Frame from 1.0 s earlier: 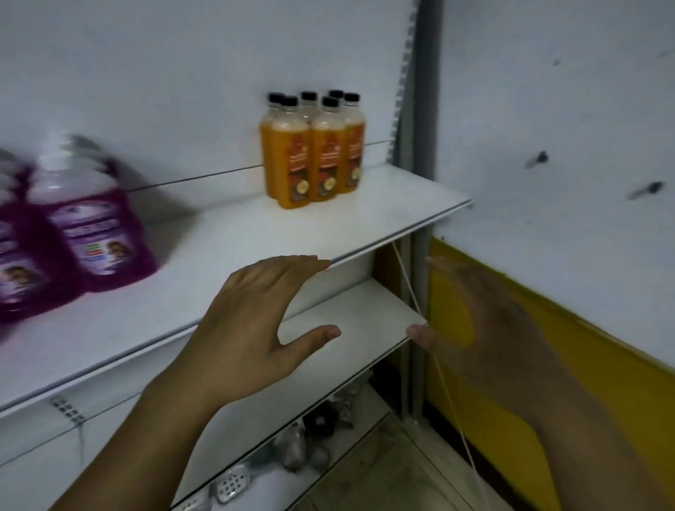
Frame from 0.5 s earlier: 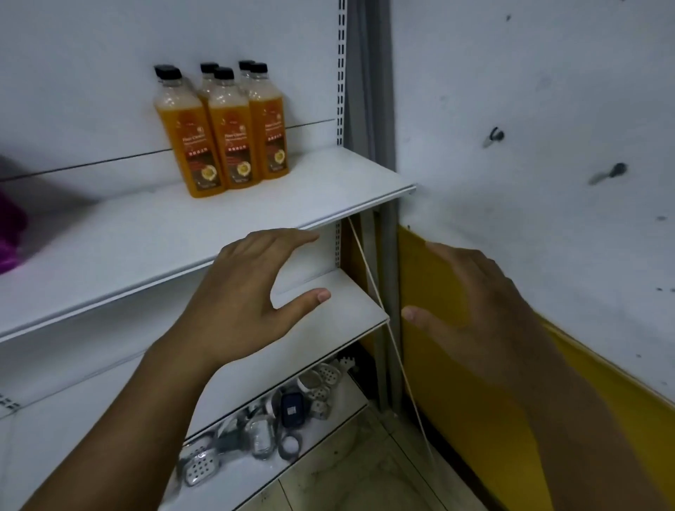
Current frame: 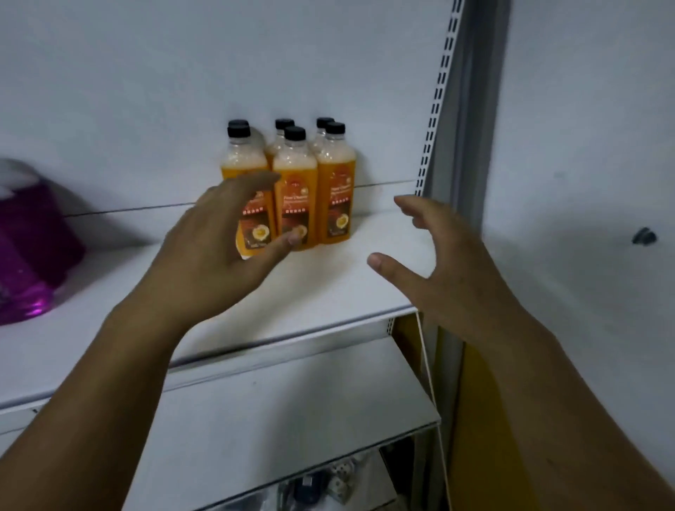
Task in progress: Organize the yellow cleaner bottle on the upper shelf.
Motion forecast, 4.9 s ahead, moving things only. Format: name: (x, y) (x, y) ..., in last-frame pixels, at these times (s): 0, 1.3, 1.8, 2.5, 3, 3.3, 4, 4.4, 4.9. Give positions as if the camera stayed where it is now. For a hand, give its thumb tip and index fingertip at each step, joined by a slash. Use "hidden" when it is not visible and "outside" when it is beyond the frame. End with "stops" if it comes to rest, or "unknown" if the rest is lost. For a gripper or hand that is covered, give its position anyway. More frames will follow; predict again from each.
left hand: (296, 236)/(273, 178) (291, 214)/(228, 160) (287, 216)/(229, 162) (287, 221)/(238, 170) (286, 229)/(237, 186) (287, 227)/(235, 182) (287, 215)/(235, 182) (288, 218)/(237, 183) (284, 199)/(229, 164)
right hand: (371, 255)/(396, 194) (313, 220)/(344, 152) (308, 214)/(346, 154) (324, 240)/(338, 178) (323, 243)/(336, 180) (320, 239)/(337, 178) (315, 235)/(335, 184) (317, 236)/(337, 184) (309, 203)/(342, 162)

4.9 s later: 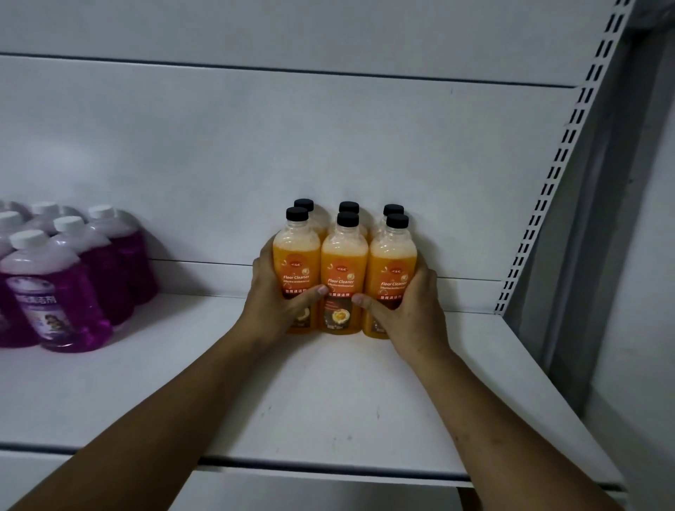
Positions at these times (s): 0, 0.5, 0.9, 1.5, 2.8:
left hand: (328, 287)/(287, 238) (331, 293)/(280, 227) (335, 291)/(283, 225) (330, 291)/(282, 228) (331, 320)/(287, 252)
right hand: (354, 297)/(408, 251) (359, 307)/(403, 255) (365, 301)/(403, 251) (358, 311)/(402, 257) (351, 316)/(403, 267)

